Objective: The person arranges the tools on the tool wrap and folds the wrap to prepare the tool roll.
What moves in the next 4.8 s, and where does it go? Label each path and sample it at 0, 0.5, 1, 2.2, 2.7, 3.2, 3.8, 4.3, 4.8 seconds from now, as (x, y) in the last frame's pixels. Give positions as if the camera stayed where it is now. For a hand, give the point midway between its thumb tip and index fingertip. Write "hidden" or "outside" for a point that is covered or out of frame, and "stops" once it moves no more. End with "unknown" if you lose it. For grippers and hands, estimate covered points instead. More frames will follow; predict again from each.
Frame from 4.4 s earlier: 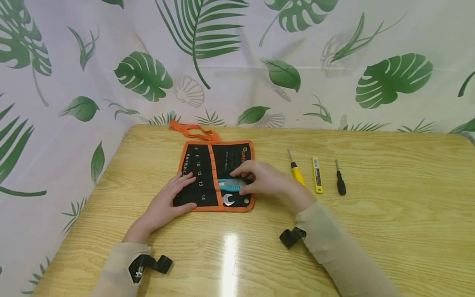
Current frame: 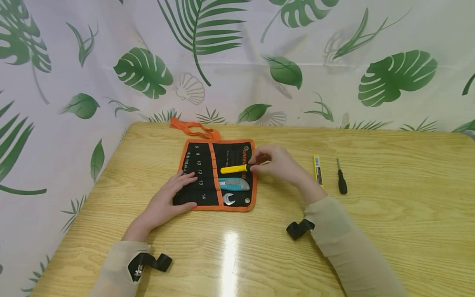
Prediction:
yellow-handled screwdriver: (239, 168) (238, 173) (237, 175) (232, 176) stops
right hand: (257, 166) (255, 169) (254, 171) (246, 173) (239, 174) (246, 173) (260, 174) (258, 174) (252, 175)

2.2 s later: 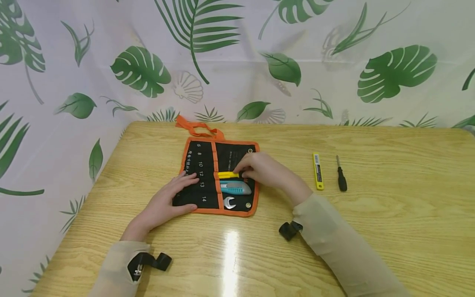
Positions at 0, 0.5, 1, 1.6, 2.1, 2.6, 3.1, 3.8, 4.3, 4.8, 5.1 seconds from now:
right hand: (245, 172) (239, 172) (246, 172) (260, 172) (258, 172) (251, 173) (247, 172) (248, 171) (270, 166) (302, 155) (309, 153)

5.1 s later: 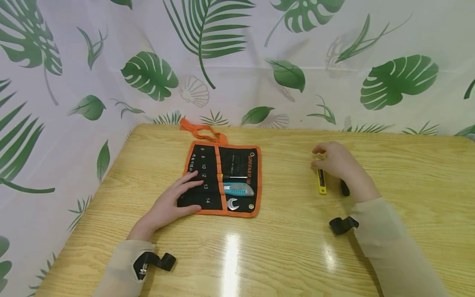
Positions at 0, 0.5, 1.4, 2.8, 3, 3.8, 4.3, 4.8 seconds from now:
yellow blade case: (321, 177) (321, 175) (296, 172) (245, 157) (241, 159) (237, 165) stops
right hand: (312, 157) (313, 159) (297, 154) (263, 153) (259, 154) (255, 163) (253, 164) (251, 164)

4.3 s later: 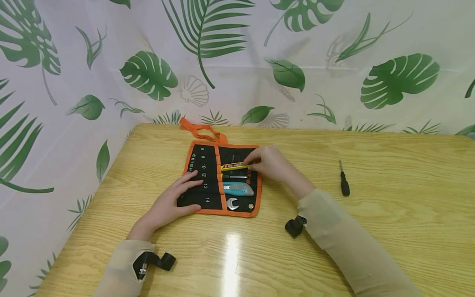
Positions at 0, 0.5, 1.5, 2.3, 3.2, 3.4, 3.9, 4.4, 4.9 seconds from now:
right hand: (252, 164) (251, 164) (248, 165) (242, 167) (245, 166) (249, 166) (248, 166) (243, 166) (239, 166)

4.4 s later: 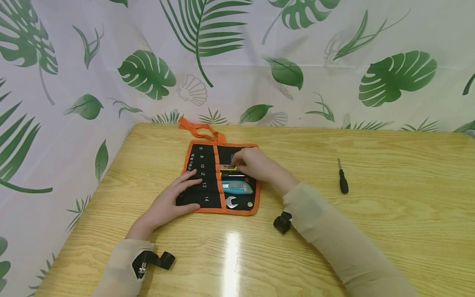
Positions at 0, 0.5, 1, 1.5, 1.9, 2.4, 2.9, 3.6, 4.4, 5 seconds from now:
right hand: (242, 165) (238, 165) (234, 164) (235, 165) (246, 164) (274, 164) (313, 160) (333, 158) (333, 160) (325, 152)

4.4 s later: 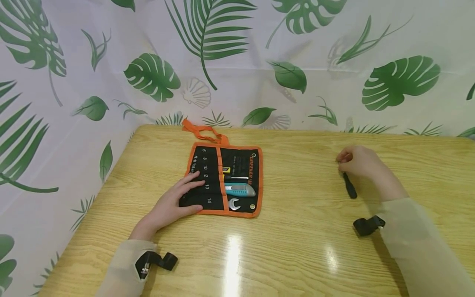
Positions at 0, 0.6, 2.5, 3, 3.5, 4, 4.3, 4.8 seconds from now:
black-handled screwdriver: (348, 182) (338, 177) (309, 162) (303, 163) (298, 165) (294, 163) (291, 164) (281, 164)
right hand: (336, 163) (327, 155) (319, 150) (320, 158) (315, 164) (310, 165) (308, 163) (300, 161)

